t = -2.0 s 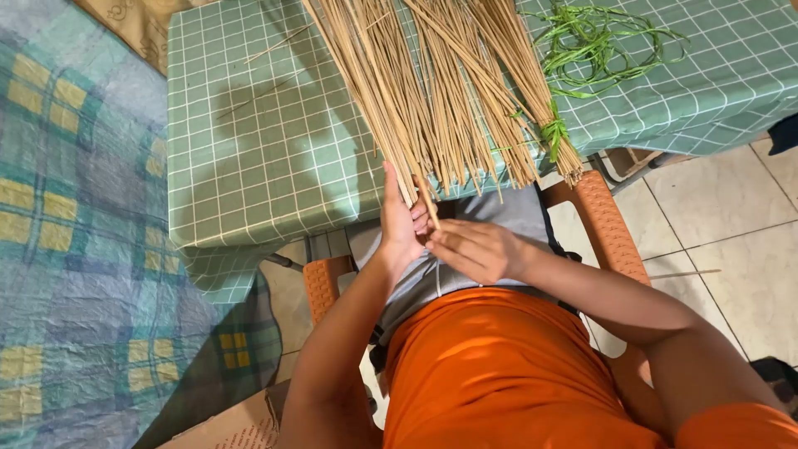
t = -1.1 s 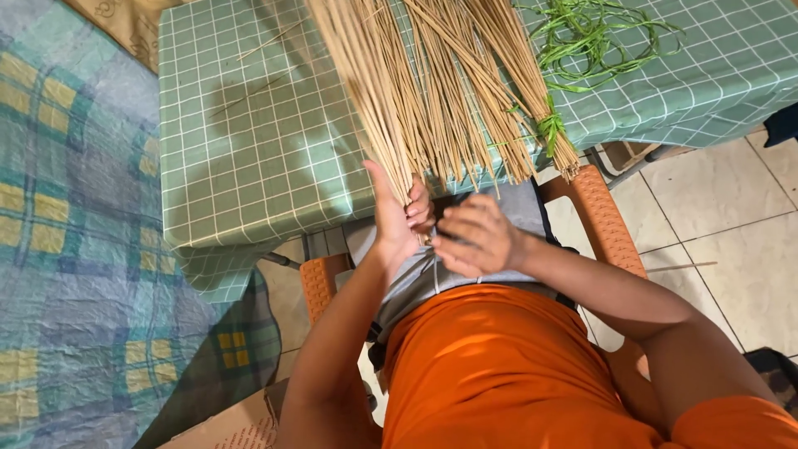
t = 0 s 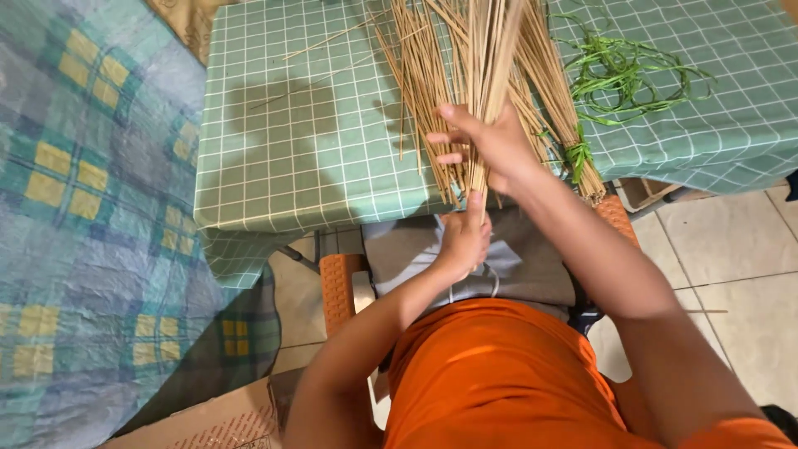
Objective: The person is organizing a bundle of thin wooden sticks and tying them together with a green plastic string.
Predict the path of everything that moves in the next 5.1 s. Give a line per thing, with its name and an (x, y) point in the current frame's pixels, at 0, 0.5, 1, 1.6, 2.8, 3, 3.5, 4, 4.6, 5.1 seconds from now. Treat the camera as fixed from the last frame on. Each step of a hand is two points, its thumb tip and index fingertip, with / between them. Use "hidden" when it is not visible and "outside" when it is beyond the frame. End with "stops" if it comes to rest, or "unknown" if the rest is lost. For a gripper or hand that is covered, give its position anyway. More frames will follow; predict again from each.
bundle of thin wooden sticks: (485, 94) (458, 99) (466, 95) (438, 103) (428, 104) (444, 107) (447, 105) (432, 110) (441, 117) (457, 111)
single thin wooden stick: hidden hidden hidden hidden (499, 110) (451, 126) hidden hidden hidden hidden
left hand: (474, 189)/(483, 235) (447, 184)/(475, 227) (455, 187)/(470, 229) (426, 166)/(442, 206) (432, 167)/(458, 200) (462, 184)/(476, 210) (452, 176)/(466, 208) (424, 162)/(450, 198) (449, 167)/(459, 202) (440, 173)/(465, 210)
right hand: (443, 103)/(464, 93) (440, 81)/(430, 110) (441, 79)/(447, 116) (524, 156)/(532, 149) (499, 242)/(498, 240) (474, 267)/(473, 261) (458, 258)/(457, 254) (454, 266)/(449, 226) (454, 287)/(457, 204) (455, 267)/(466, 196)

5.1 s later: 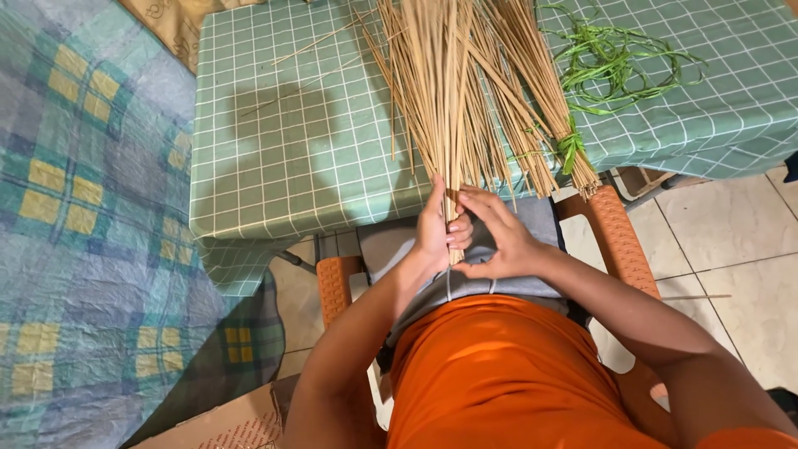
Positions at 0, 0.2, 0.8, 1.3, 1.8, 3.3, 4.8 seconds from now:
bundle of thin wooden sticks: (445, 112) (436, 109) (429, 109) (393, 102) (393, 101) (410, 100) (409, 106)
left hand: (431, 174)/(458, 210) (424, 173)/(451, 209) (425, 174)/(457, 210) (390, 162)/(422, 192) (392, 164)/(421, 192) (404, 166)/(433, 197) (436, 168)/(443, 201)
right hand: (451, 268)/(458, 197) (447, 271)/(453, 203) (450, 264)/(459, 204) (500, 220)/(484, 181) (521, 190)/(508, 168) (500, 188)/(494, 185) (441, 272)/(433, 254)

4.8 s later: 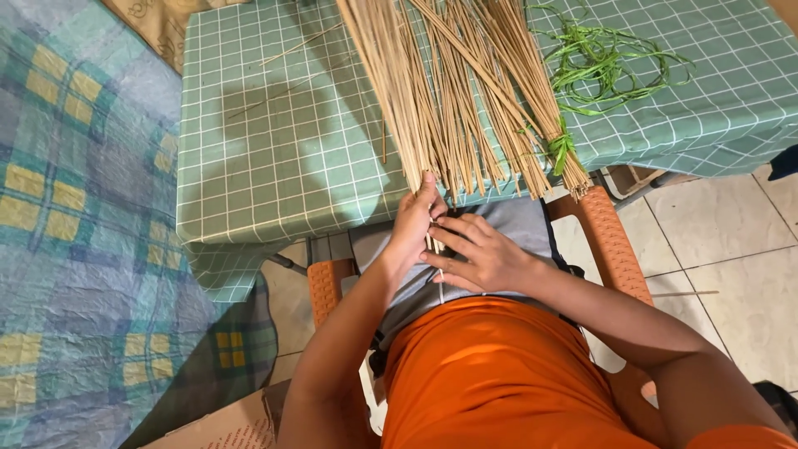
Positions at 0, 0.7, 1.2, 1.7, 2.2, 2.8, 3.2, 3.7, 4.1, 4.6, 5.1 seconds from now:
bundle of thin wooden sticks: (398, 106) (376, 104) (384, 104) (378, 105) (389, 105) (397, 107) (373, 102) (371, 101) (367, 103) (369, 103) (392, 106)
left hand: (426, 169)/(434, 202) (392, 170)/(425, 203) (398, 172)/(427, 204) (418, 168)/(429, 200) (420, 171)/(434, 202) (396, 176)/(434, 203) (391, 175)/(425, 213) (388, 167)/(421, 201) (382, 168)/(414, 201) (384, 171)/(417, 202) (397, 171)/(429, 205)
right hand: (432, 275)/(424, 256) (433, 290)/(424, 227) (436, 283)/(429, 232) (439, 279)/(432, 224) (440, 272)/(437, 221) (436, 255)/(440, 215) (438, 259)/(439, 217) (441, 246)/(438, 206) (480, 197)/(469, 191) (487, 189)/(487, 186) (460, 247)/(465, 249)

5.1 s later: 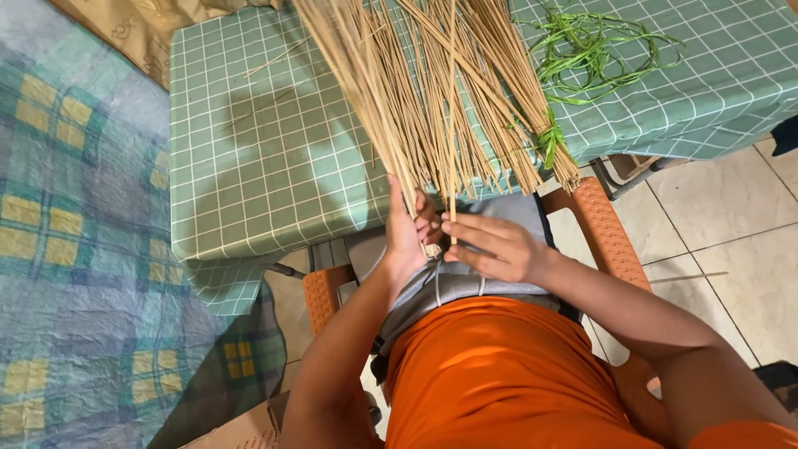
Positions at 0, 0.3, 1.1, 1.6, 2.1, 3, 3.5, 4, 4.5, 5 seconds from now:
bundle of thin wooden sticks: (374, 112) (396, 111) (382, 114) (405, 115) (409, 111) (375, 110) (378, 110) (392, 112) (386, 114) (372, 112)
single thin wooden stick: (451, 100) (411, 115) hidden hidden hidden hidden hidden hidden hidden hidden
single thin wooden stick: hidden hidden hidden hidden hidden (443, 83) (448, 97) (411, 122) hidden hidden
left hand: (384, 177)/(419, 209) (439, 183)/(431, 208) (405, 178)/(427, 209) (426, 179)/(437, 219) (397, 183)/(434, 217) (379, 174)/(414, 208) (385, 178)/(418, 209) (396, 182)/(446, 198) (434, 181)/(439, 220) (400, 173)/(422, 215)
right hand: (451, 250)/(455, 252) (439, 263)/(439, 259) (434, 259)/(435, 249) (434, 271)/(431, 211) (442, 282)/(433, 204) (482, 183)/(475, 181) (478, 228)/(469, 227) (447, 262)/(447, 266) (431, 265)/(433, 264) (430, 267)/(429, 261)

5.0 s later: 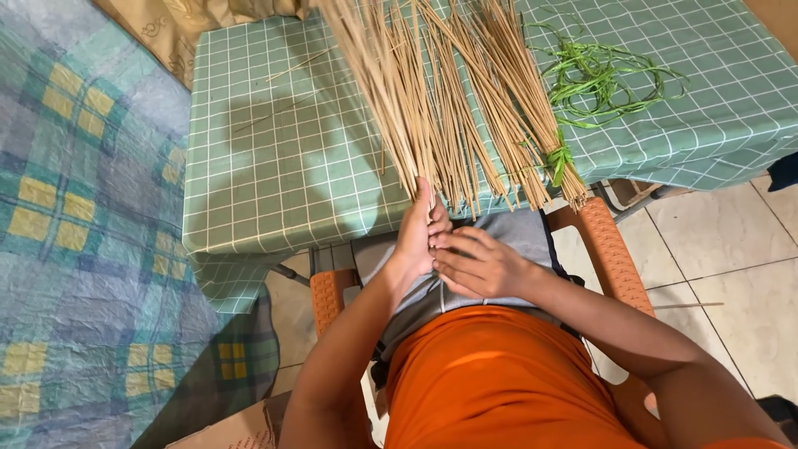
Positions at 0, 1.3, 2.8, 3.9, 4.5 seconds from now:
bundle of thin wooden sticks: (394, 118) (362, 112) (373, 121) (370, 117) (367, 117)
left hand: (416, 179)/(434, 221) (421, 176)/(418, 217) (427, 183)/(425, 220) (438, 175)/(437, 224) (417, 167)/(412, 213)
right hand: (439, 271)/(439, 266) (472, 216)/(460, 207) (489, 208)/(479, 200) (449, 260)/(442, 254) (472, 213)/(466, 209)

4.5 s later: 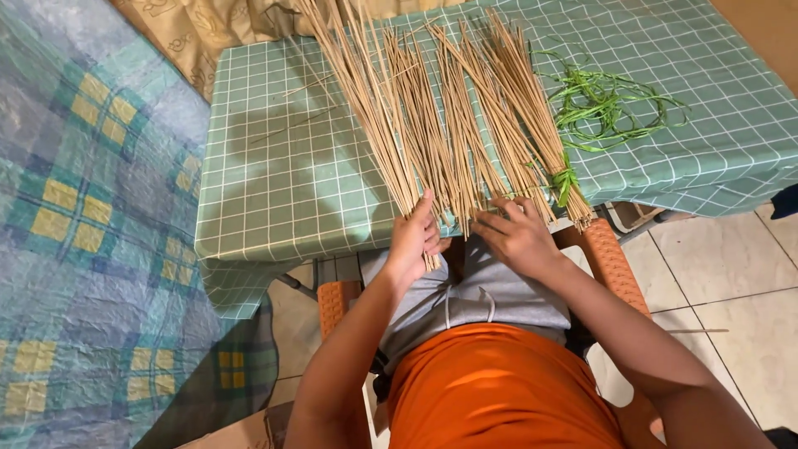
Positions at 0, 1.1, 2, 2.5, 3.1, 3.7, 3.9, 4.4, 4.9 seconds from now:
bundle of thin wooden sticks: (383, 135) (412, 140) (425, 143) (395, 137) (410, 141) (421, 144) (407, 137) (396, 140) (374, 144)
left hand: (428, 184)/(422, 227) (448, 198)/(451, 228) (452, 198)/(456, 239) (425, 191)/(427, 230) (436, 194)/(440, 229) (452, 201)/(460, 236) (438, 193)/(448, 228) (452, 193)/(439, 233) (436, 194)/(430, 231)
right hand: (479, 229)/(473, 226) (458, 262)/(460, 273) (449, 290)/(449, 277) (503, 213)/(496, 203) (500, 223)/(499, 228) (454, 277)/(452, 274) (449, 275)/(448, 267) (449, 290)/(448, 241) (446, 272)/(453, 225)

